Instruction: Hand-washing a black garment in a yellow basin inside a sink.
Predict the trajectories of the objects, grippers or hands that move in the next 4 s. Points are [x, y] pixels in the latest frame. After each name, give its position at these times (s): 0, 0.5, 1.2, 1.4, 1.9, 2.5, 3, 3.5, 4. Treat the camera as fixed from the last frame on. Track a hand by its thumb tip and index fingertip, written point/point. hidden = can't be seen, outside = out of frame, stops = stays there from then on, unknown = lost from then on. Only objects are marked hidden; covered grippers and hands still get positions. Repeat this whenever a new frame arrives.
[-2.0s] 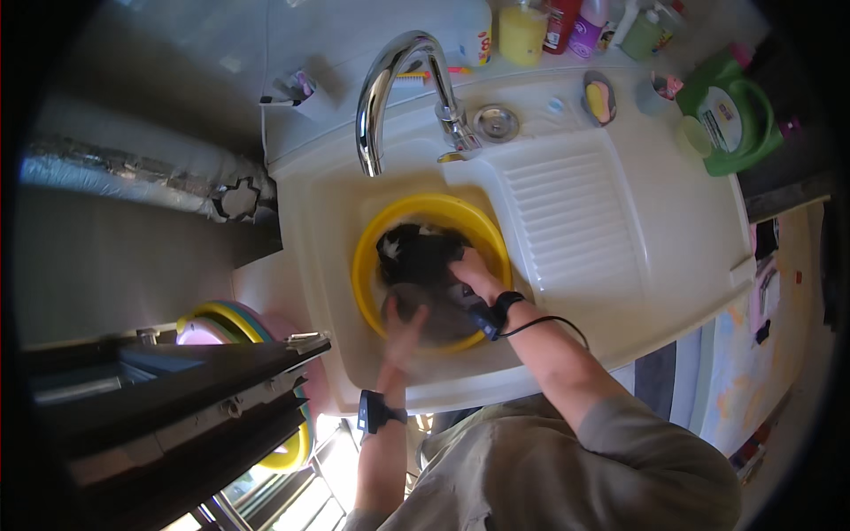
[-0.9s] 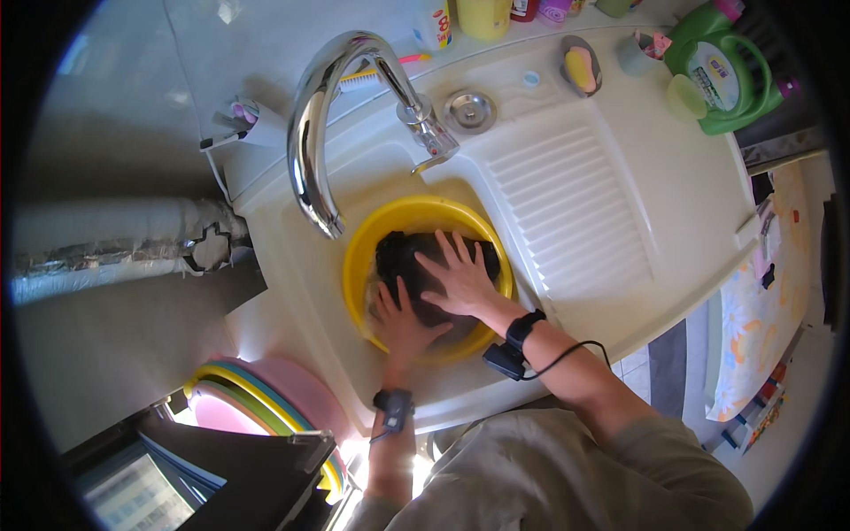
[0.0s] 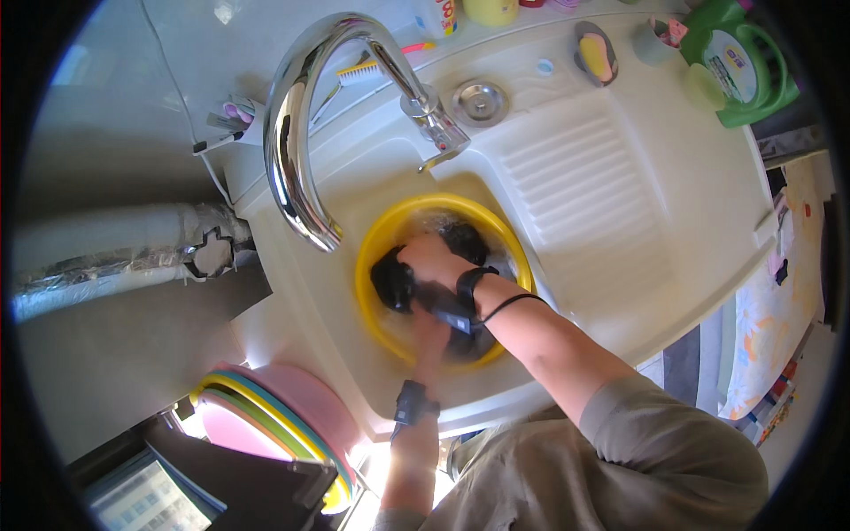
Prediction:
black garment: [398, 276] [417, 271] [399, 247] stops
gray garment: hidden hidden [423, 295] [450, 294] [436, 322] [448, 298] [436, 284] [430, 301] [434, 297]
left hand: [450, 299]/[416, 294] [460, 330]/[404, 286] [443, 311]/[404, 288] [453, 307]/[414, 277] [413, 329]/[401, 319] [469, 323]/[419, 279] [460, 313]/[430, 291] [442, 304]/[401, 285] [473, 322]/[426, 285]
right hand: [414, 265]/[404, 264] [446, 293]/[436, 250] [417, 265]/[410, 238] [421, 284]/[419, 240] [436, 280]/[447, 266] [448, 281]/[444, 241] [452, 254]/[443, 232] [428, 281]/[420, 252] [430, 276]/[435, 258]

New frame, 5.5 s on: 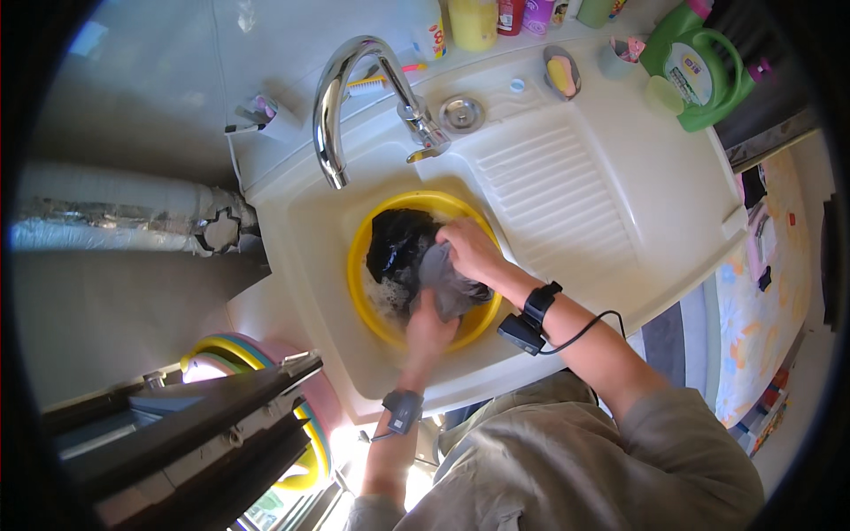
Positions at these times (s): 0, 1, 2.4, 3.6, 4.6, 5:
gray garment: [448, 279] [442, 287] [417, 296] [445, 274] [432, 286] [392, 305]
left hand: [457, 316]/[437, 299] [465, 311]/[430, 280] [457, 322]/[423, 288] [458, 297]/[406, 248] [457, 319]/[443, 296] [424, 324]/[414, 313]
right hand: [445, 249]/[438, 244] [435, 264]/[439, 255] [424, 285]/[412, 264] [452, 247]/[448, 227] [419, 306]/[411, 275] [384, 285]/[392, 281]

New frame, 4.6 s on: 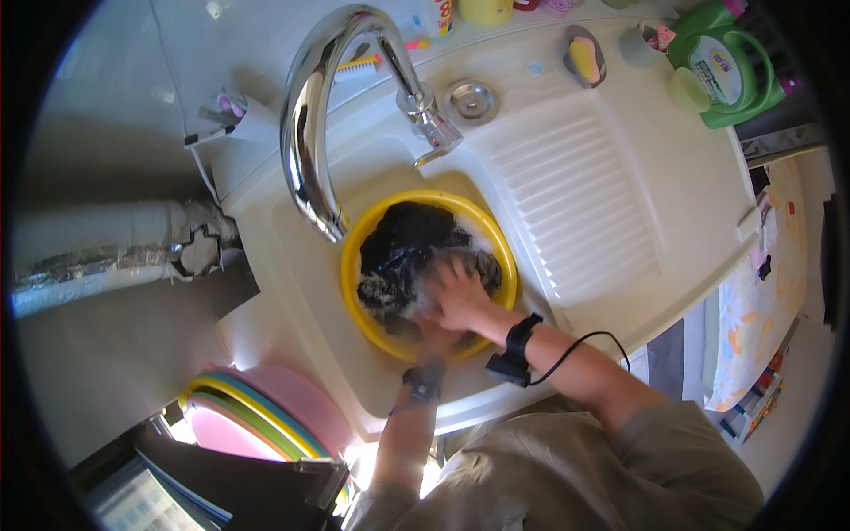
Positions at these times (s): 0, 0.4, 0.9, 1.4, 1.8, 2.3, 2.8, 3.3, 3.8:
gray garment: [445, 283] [401, 301] [444, 301] [448, 292] [443, 284] [439, 285] [442, 284] [437, 283] [456, 290]
left hand: [471, 316]/[455, 291] [434, 320]/[424, 308] [432, 292]/[426, 276] [494, 329]/[462, 312] [479, 320]/[459, 302] [475, 308]/[457, 297] [475, 316]/[458, 295] [477, 307]/[439, 280] [470, 315]/[429, 285]
right hand: [433, 308]/[424, 274] [393, 283]/[402, 278] [440, 246]/[443, 255] [448, 295]/[446, 271] [449, 265]/[450, 265] [441, 283]/[442, 268] [441, 292]/[444, 272] [420, 265]/[417, 261] [450, 274]/[445, 253]

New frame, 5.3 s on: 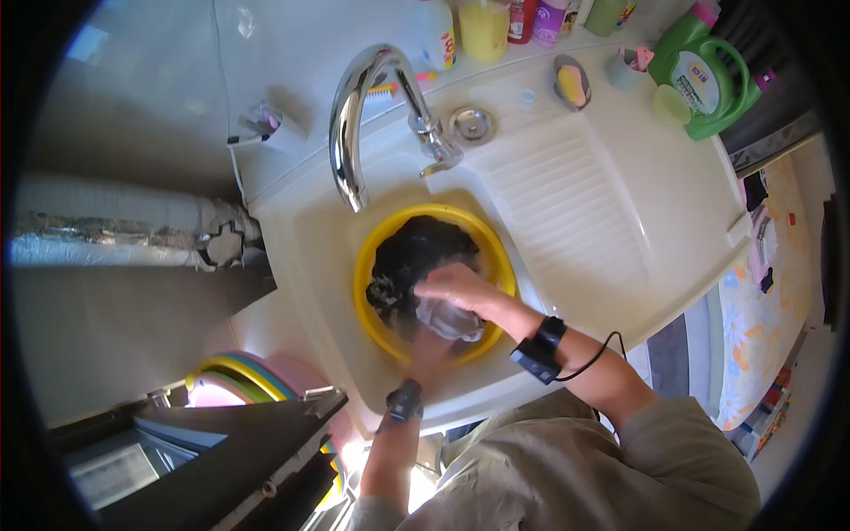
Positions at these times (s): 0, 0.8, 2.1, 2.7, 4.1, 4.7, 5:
gray garment: [448, 312] [438, 304] [463, 300] [444, 307] [448, 301] [438, 301] [433, 303]
left hand: [464, 325]/[452, 296] [474, 344]/[443, 311] [467, 328]/[433, 294] [468, 335]/[442, 310] [434, 316]/[432, 284] [476, 343]/[430, 299] [467, 339]/[437, 308]
right hand: [419, 287]/[427, 294] [444, 291]/[447, 285] [449, 274]/[444, 269] [431, 282]/[434, 275] [469, 257]/[455, 275] [443, 299]/[440, 281] [437, 291]/[443, 287]

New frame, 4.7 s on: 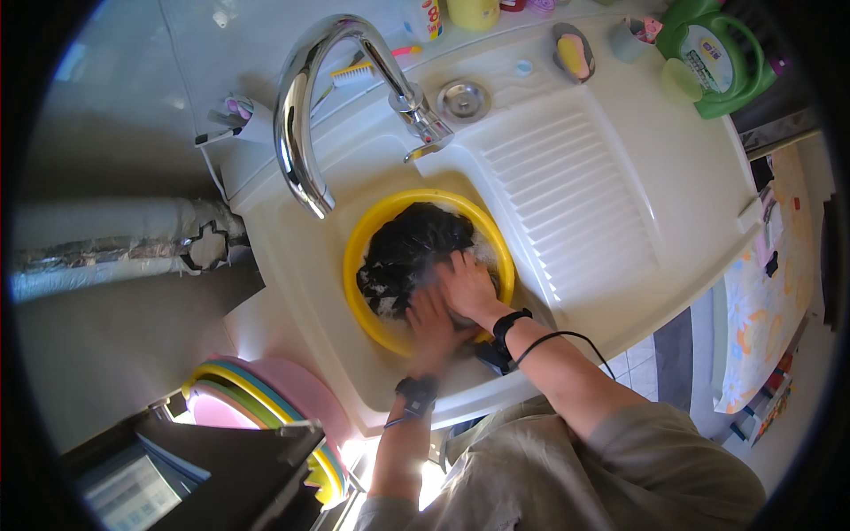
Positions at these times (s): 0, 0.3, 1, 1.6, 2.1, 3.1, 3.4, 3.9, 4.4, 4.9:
gray garment: [438, 285] [434, 286] [452, 292] [440, 290] [439, 284] [454, 298] [441, 293] [419, 291] [443, 286] [448, 292]
left hand: [479, 328]/[430, 283] [470, 322]/[438, 291] [462, 309]/[432, 287] [469, 327]/[434, 291] [469, 324]/[440, 297] [466, 326]/[439, 298] [478, 327]/[431, 287] [451, 314]/[425, 297] [478, 321]/[445, 291] [468, 306]/[441, 305]
right hand: [444, 284]/[440, 265] [437, 274]/[444, 269] [429, 261]/[435, 254] [441, 270]/[445, 264] [438, 285]/[441, 263] [461, 264]/[457, 252] [445, 275]/[449, 268] [428, 265]/[431, 266] [444, 285]/[450, 264] [444, 257]/[450, 255]

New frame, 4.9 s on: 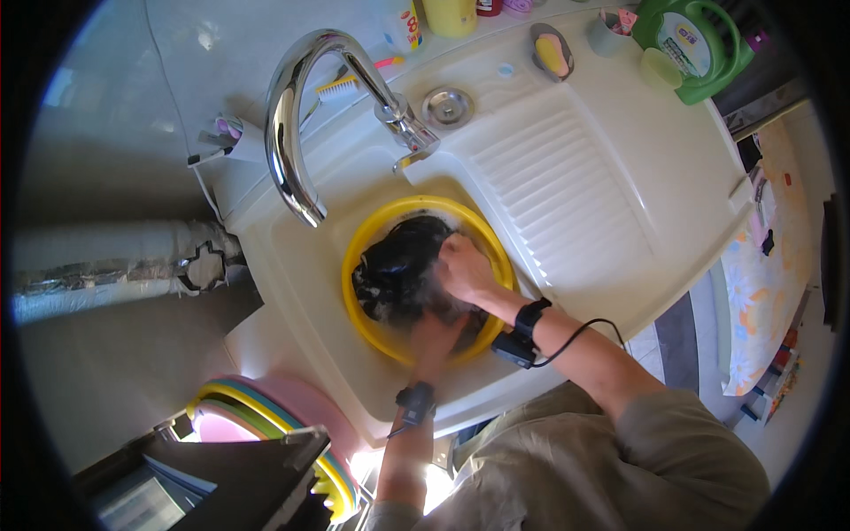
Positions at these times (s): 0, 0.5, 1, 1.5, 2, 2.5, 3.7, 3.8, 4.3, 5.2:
gray garment: [444, 299] [434, 299] [445, 297] [436, 295] [437, 296] [434, 302] [408, 307] [405, 313] [414, 338] [429, 316]
left hand: [465, 311]/[438, 312] [469, 320]/[434, 293] [477, 315]/[430, 290] [440, 323]/[414, 312] [478, 323]/[422, 290] [466, 312]/[429, 285] [375, 332]/[373, 299] [376, 346]/[373, 309] [417, 330]/[401, 308] [386, 300]/[425, 283]
right hand: [437, 264]/[444, 262] [434, 285]/[433, 265] [433, 267]/[442, 265] [426, 259]/[436, 259] [439, 294]/[440, 269] [427, 280]/[430, 260] [433, 278]/[428, 280] [433, 273]/[416, 278] [386, 327]/[385, 333] [405, 289]/[408, 294]

